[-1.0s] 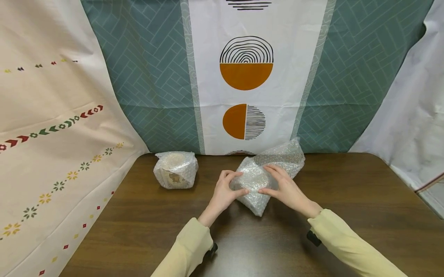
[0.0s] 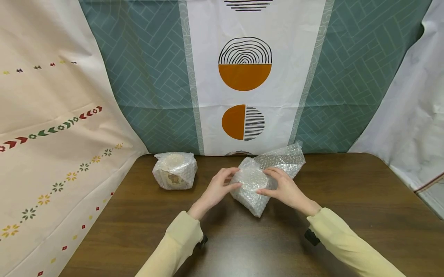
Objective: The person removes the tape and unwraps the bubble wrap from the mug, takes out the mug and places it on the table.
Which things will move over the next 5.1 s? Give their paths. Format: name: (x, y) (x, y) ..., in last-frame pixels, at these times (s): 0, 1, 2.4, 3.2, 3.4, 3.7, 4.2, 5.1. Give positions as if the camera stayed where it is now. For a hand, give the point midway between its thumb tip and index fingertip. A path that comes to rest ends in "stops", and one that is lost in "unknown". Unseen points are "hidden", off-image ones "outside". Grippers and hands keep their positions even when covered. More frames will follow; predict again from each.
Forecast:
left hand: (238, 177) (227, 168) (215, 173) (209, 176) (211, 173) (223, 170) (233, 173) (239, 177)

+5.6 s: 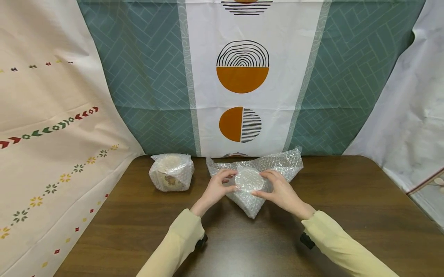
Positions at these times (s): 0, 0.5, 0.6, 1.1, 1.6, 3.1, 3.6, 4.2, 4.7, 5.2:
clear bubble wrap sheet: (255, 182) (255, 182) (255, 181) (255, 182) (257, 183) (272, 195) stops
right hand: (254, 184) (255, 184) (255, 184) (256, 184) (260, 177) (298, 200) (301, 213) (301, 214) (299, 200) (286, 189)

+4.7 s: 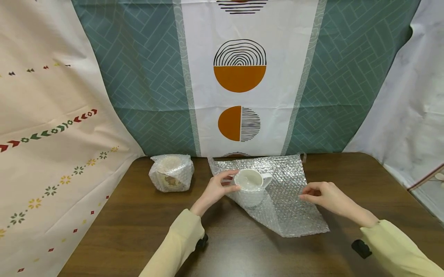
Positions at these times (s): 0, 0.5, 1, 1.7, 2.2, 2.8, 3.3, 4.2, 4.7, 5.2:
clear bubble wrap sheet: (271, 194) (271, 194) (270, 195) (269, 195) (269, 195) (269, 195) (269, 196) (265, 199) (261, 204) (259, 204)
right hand: (299, 198) (286, 187) (267, 179) (259, 182) stops

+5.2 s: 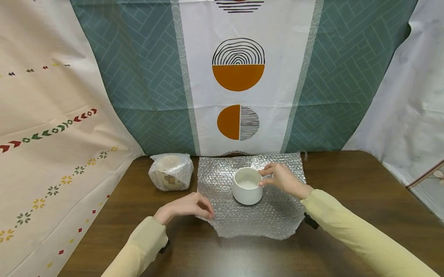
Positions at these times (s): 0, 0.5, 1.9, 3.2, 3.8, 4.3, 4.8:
left hand: (210, 217) (216, 220) stops
right hand: (258, 179) (258, 179) (269, 176) (261, 173) (260, 175) stops

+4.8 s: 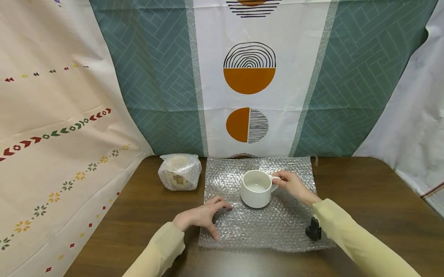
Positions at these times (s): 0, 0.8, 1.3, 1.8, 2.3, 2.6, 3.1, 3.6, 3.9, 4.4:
white ceramic mug: (257, 189) (288, 178) (315, 176) (341, 176) (346, 180) (345, 183) (343, 184) stops
right hand: (270, 180) (304, 172) (335, 170) (362, 173) (368, 177) (366, 180) (362, 179) stops

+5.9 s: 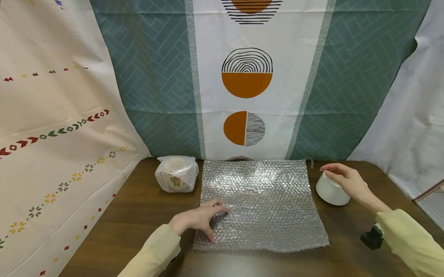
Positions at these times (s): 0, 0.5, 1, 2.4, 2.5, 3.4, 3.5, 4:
left hand: (220, 226) (219, 221) (219, 204) (165, 171) stops
right hand: (322, 171) (308, 171) (288, 163) (214, 171) (211, 172) (197, 172) (196, 172) (192, 172)

